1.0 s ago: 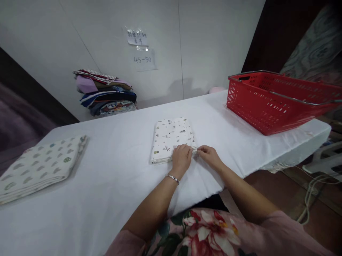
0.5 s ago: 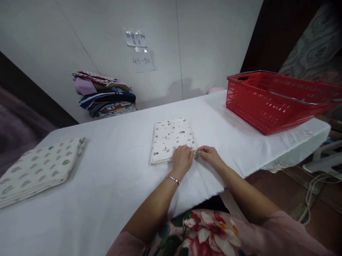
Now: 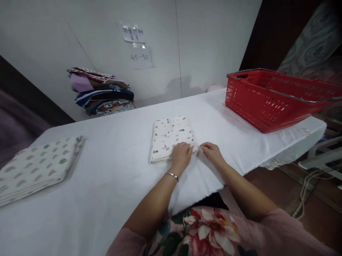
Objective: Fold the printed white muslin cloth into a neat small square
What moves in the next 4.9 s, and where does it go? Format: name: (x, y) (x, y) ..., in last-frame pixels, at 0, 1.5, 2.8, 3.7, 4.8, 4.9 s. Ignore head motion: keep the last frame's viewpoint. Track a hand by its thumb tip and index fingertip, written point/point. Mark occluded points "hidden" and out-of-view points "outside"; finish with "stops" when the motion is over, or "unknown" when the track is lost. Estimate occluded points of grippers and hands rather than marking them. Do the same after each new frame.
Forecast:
right hand: (202, 148)/(200, 149) (196, 152)/(197, 152) (198, 150)/(198, 144) (200, 148)/(200, 144) (198, 147)/(197, 144) (197, 148)/(196, 145)

